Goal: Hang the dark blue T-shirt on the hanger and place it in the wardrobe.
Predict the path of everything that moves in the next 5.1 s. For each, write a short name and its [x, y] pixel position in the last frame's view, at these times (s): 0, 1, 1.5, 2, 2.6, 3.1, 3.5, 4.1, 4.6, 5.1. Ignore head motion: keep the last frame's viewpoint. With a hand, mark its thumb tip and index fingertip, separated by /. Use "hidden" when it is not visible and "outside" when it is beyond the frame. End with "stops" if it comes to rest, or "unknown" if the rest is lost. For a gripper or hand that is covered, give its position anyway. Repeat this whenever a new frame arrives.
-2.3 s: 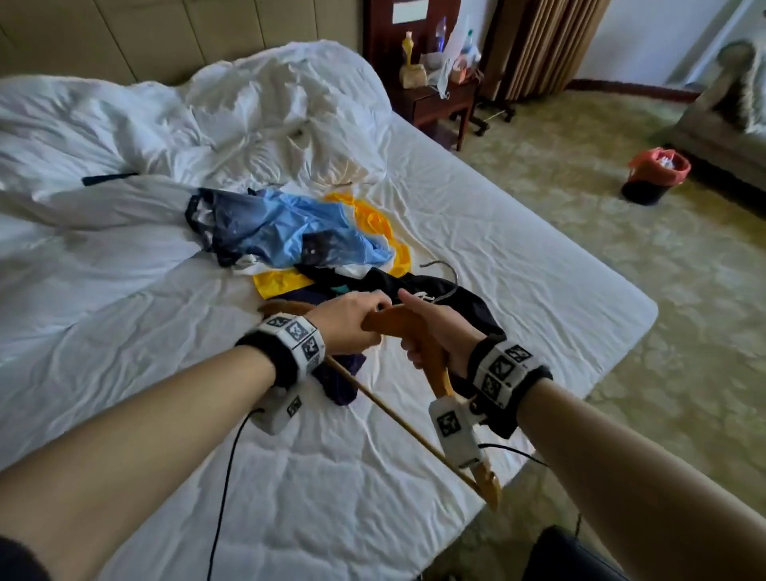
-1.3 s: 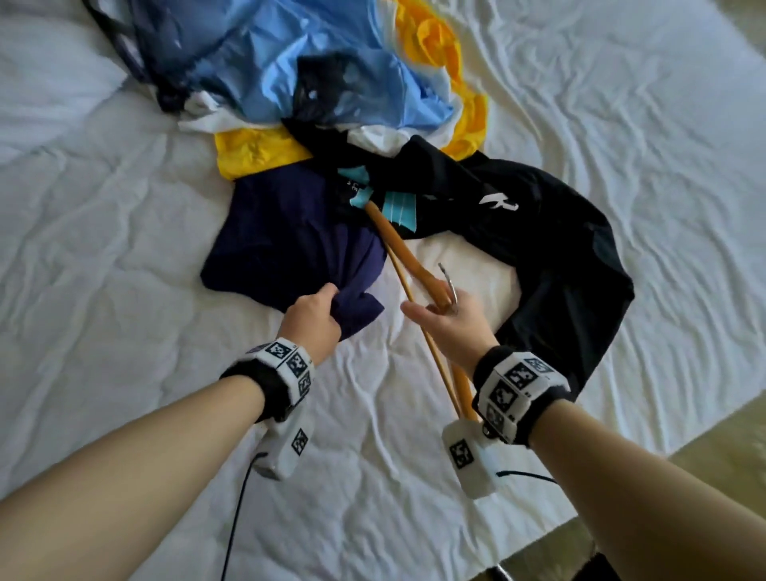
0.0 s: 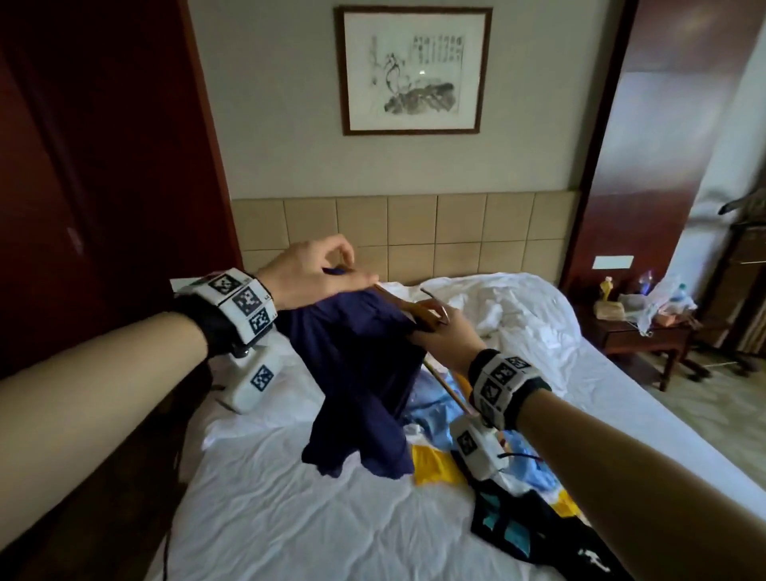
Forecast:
wooden hanger: [424, 314] [445, 275] [431, 262] [461, 274] [425, 272] [396, 296] [396, 296] [440, 265] [467, 304] [482, 231]
dark blue T-shirt: [359, 371] [382, 382] [360, 438] [378, 411] [356, 429] [355, 440] [333, 453] [373, 433] [386, 426] [319, 450]
left hand: [377, 278]/[355, 271] [369, 244]/[354, 268] [361, 375]/[348, 357] [346, 308]/[358, 301] [332, 373]/[305, 372] [345, 315]/[371, 300] [349, 314]/[355, 315] [324, 410]/[300, 413] [320, 373]/[309, 369] [334, 359]/[324, 357]
right hand: [406, 339]/[408, 314] [420, 302]/[421, 281] [416, 284]/[412, 259] [435, 283]/[452, 267] [415, 291]/[411, 271] [358, 318]/[379, 283] [365, 317]/[383, 292] [431, 284]/[424, 253] [465, 324]/[460, 306] [468, 238]/[464, 246]

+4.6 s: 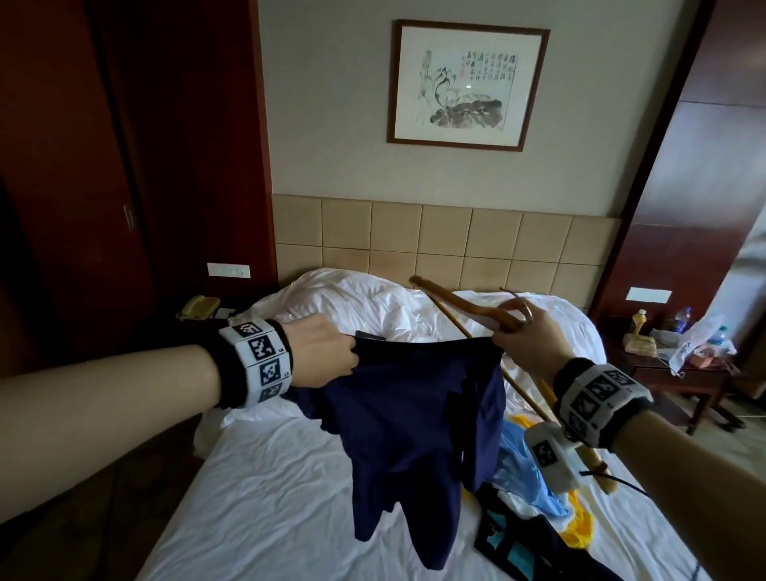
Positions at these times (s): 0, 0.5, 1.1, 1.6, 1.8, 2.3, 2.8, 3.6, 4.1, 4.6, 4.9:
wooden hanger: [504, 319] [533, 250] [441, 308] [491, 363] [494, 368] [491, 357] [479, 332] [375, 264] [316, 247] [315, 249] [303, 262]
dark blue T-shirt: [413, 425] [348, 439] [353, 437] [400, 456] [400, 454] [422, 447] [453, 458] [385, 441] [363, 423] [332, 431] [319, 449]
left hand: [358, 366]/[346, 361] [372, 355]/[360, 352] [365, 334]/[352, 336] [309, 338]/[320, 336] [310, 327]/[322, 331] [304, 318]/[337, 329] [381, 345]/[396, 340] [337, 301]/[333, 297] [282, 288]/[269, 292] [277, 291]/[265, 292] [262, 303]/[253, 303]
right hand: [500, 338]/[497, 319] [518, 255]/[513, 262] [423, 307]/[422, 325] [462, 361]/[457, 372] [466, 368]/[468, 387] [466, 371]/[456, 370] [454, 334]/[451, 344] [480, 355]/[473, 334] [520, 373]/[544, 380] [453, 333]/[445, 300] [410, 324]/[410, 321]

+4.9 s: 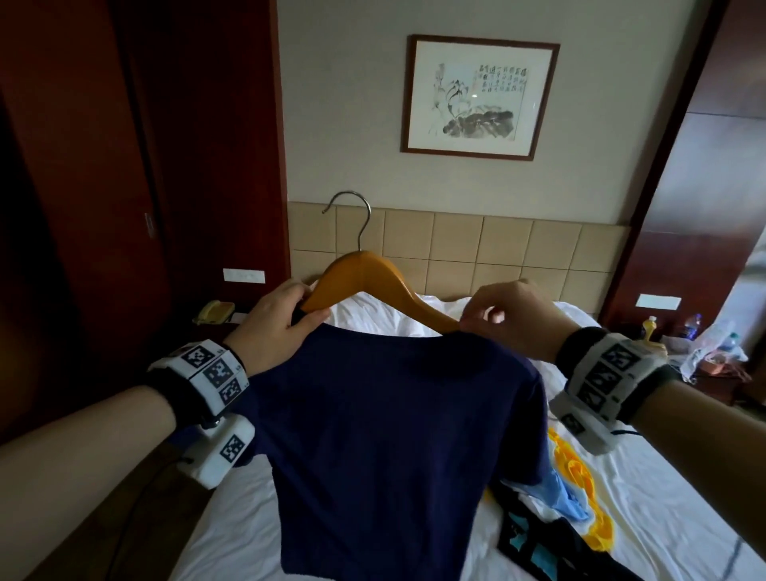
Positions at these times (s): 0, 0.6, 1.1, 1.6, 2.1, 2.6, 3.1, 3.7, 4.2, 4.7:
wooden hanger: [361, 271] [349, 293] [345, 304] [44, 451] hidden hidden hidden hidden hidden hidden
dark blue T-shirt: [383, 443] [372, 455] [378, 478] outside hidden hidden hidden hidden hidden hidden
left hand: [325, 308]/[316, 309] [316, 331]/[297, 338] [316, 344]/[306, 333] outside unknown
right hand: [462, 328]/[463, 325] [448, 360]/[459, 353] [404, 366]/[416, 358] [110, 546]/[147, 526] unknown

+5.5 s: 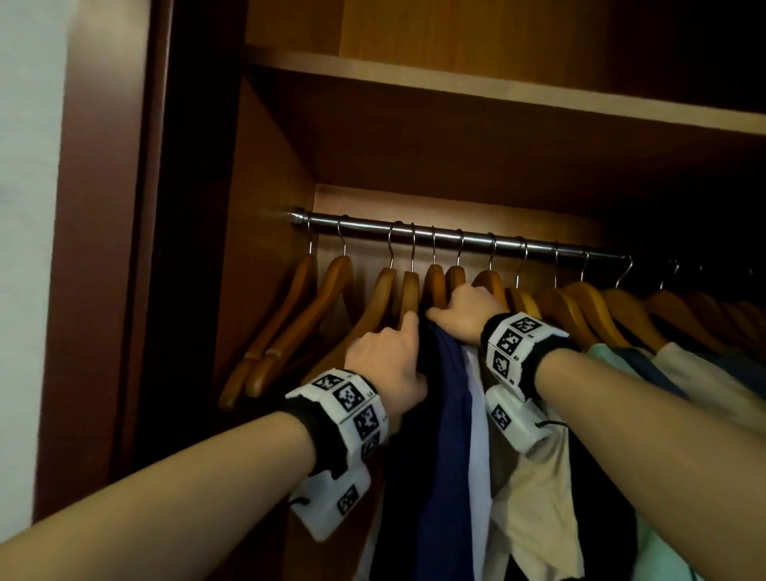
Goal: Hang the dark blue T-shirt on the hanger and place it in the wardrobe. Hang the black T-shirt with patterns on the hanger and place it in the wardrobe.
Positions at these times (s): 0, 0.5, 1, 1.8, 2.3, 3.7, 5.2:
dark blue T-shirt: [431, 461] [408, 551] [408, 551] [408, 551] hidden hidden hidden
wooden hanger: [409, 294] [408, 287] [448, 247] hidden hidden hidden hidden
left hand: [422, 367]/[414, 325] [412, 348]/[400, 312] [421, 393]/[404, 355] unknown
right hand: [425, 305]/[444, 323] [410, 314]/[424, 333] [403, 316]/[423, 320] unknown

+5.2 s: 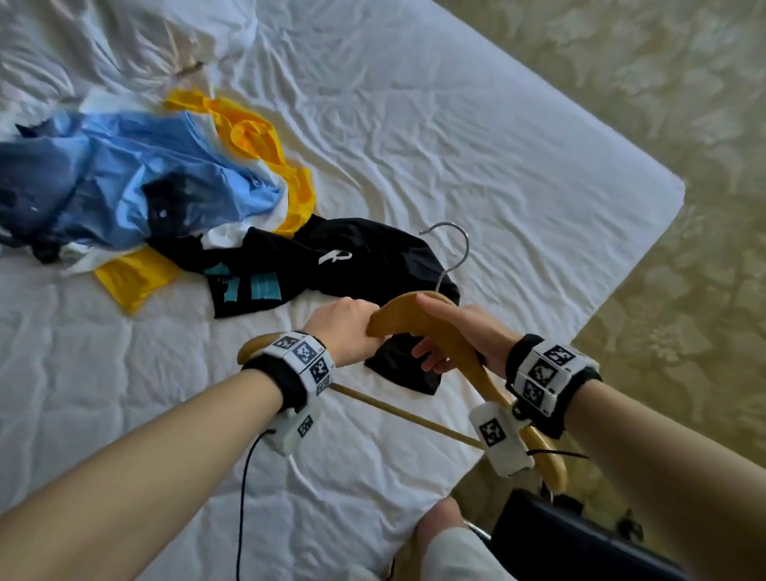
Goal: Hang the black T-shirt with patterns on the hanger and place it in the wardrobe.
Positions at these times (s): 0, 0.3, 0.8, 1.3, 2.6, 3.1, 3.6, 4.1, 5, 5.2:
wooden hanger: [415, 314] [413, 303] [410, 322] [426, 340] hidden hidden hidden hidden hidden hidden
black patterned T-shirt: [353, 261] [353, 261] [364, 266] [356, 262] outside hidden hidden hidden hidden hidden
left hand: [390, 330]/[375, 333] [396, 304]/[389, 309] [334, 245]/[334, 241] [308, 216]/[310, 211] unknown
right hand: [414, 300]/[412, 337] [406, 284]/[408, 314] [400, 313]/[406, 333] [398, 347]/[406, 343] unknown

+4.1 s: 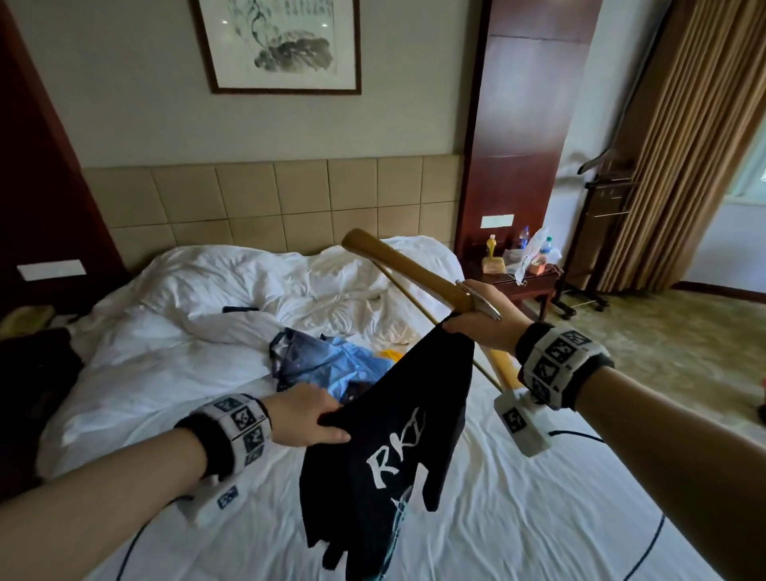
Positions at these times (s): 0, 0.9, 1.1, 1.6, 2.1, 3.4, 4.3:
wooden hanger: [464, 298] [453, 303] [463, 249] [392, 233] [392, 326] [343, 288] [231, 303]
black patterned T-shirt: [389, 449] [338, 419] [296, 419] [310, 417] [326, 407] [308, 436] [257, 437]
left hand: [353, 438]/[328, 436] [309, 328]/[304, 326] [307, 329]/[301, 328] [303, 323]/[306, 323] [224, 315]/[230, 306] [306, 322]/[305, 299] [198, 346]/[183, 328]
right hand: [449, 320]/[451, 296] [434, 323]/[435, 325] [450, 277]/[438, 273] [378, 259]/[366, 259] [379, 343]/[388, 353] [325, 304]/[338, 315] [269, 334]/[285, 332]

